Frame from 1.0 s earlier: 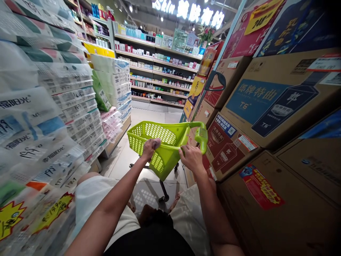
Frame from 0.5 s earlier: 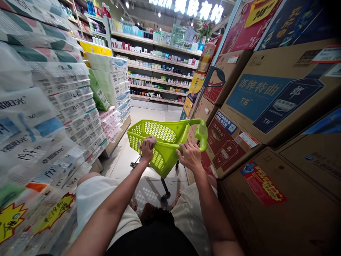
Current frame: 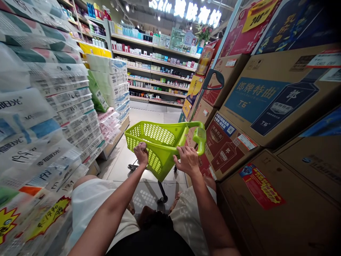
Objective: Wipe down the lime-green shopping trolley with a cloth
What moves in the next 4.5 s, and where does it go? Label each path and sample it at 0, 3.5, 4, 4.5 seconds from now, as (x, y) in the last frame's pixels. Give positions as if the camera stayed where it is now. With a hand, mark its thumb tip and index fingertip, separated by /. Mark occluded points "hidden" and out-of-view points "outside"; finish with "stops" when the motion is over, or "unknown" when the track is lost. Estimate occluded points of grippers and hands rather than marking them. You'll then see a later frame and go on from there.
pale pink cloth: (142, 146) hidden (134, 156) (122, 151)
right hand: (175, 156)/(176, 149) (166, 148)/(171, 151) (167, 149)/(172, 151) (169, 149)/(174, 151)

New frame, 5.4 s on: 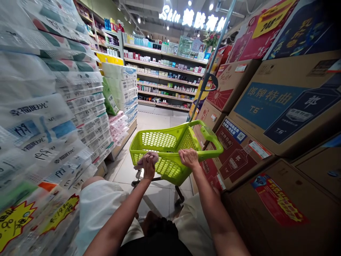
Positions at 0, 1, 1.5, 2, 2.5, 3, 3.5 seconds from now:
pale pink cloth: (149, 158) (135, 167) (134, 165) (132, 163) (135, 158) (137, 161) (139, 160)
left hand: (148, 162)/(150, 156) (137, 159)/(135, 159) unknown
right hand: (179, 152)/(180, 156) (179, 153)/(182, 157) (174, 152)/(175, 157) (162, 156)/(164, 159) (167, 155)/(169, 160) (169, 157)/(172, 162) (173, 158)/(176, 162)

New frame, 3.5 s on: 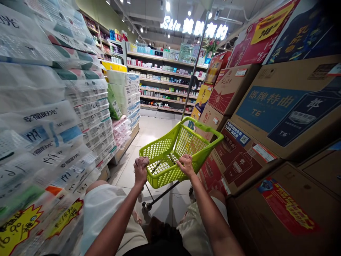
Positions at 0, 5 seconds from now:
right hand: (177, 161)/(179, 165) (168, 168)/(168, 173)

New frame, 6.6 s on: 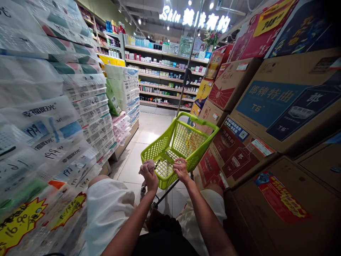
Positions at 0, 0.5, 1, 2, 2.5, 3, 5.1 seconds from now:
lime-green shopping trolley: (174, 152) (171, 152) (173, 148) (172, 149) (171, 148) (171, 146) (163, 143)
pale pink cloth: (149, 166) (147, 160) (152, 153) (164, 160) (156, 152) (155, 146) hidden
left hand: (151, 170)/(150, 166) (149, 161)/(148, 158) (153, 155)/(154, 153) (167, 161)/(166, 158) (157, 152)/(158, 153) (157, 148)/(157, 149) unknown
right hand: (175, 168)/(176, 173) (175, 161)/(172, 165) (167, 169)/(169, 173) (178, 169)/(177, 175) (178, 169)/(177, 176) (180, 168)/(178, 174) (181, 161)/(183, 168)

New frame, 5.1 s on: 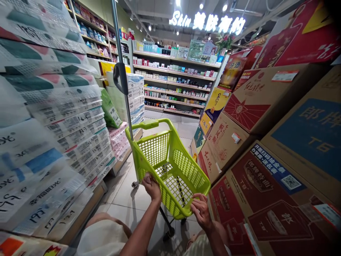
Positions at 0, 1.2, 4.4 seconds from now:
pale pink cloth: hidden (140, 171) (164, 185)
right hand: (191, 203)/(193, 213) (178, 198)/(178, 198) (186, 198)/(179, 196)

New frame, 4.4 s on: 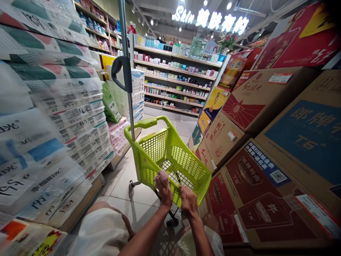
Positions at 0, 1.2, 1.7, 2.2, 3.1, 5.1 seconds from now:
lime-green shopping trolley: (169, 166) (167, 168) (169, 169) (173, 168) (176, 168) (182, 169)
pale pink cloth: (161, 178) (131, 155) (128, 167) (135, 160) (147, 151) (144, 177)
left hand: (165, 181)/(164, 178) (133, 156)/(131, 157) (131, 166)/(130, 168) (144, 155)/(137, 149) (148, 157)/(145, 147) (146, 179)/(141, 174)
right hand: (182, 190)/(176, 189) (181, 194)/(175, 189) (177, 180)/(176, 181) (170, 178)/(172, 175) (176, 177)/(177, 175) (170, 177)/(169, 171)

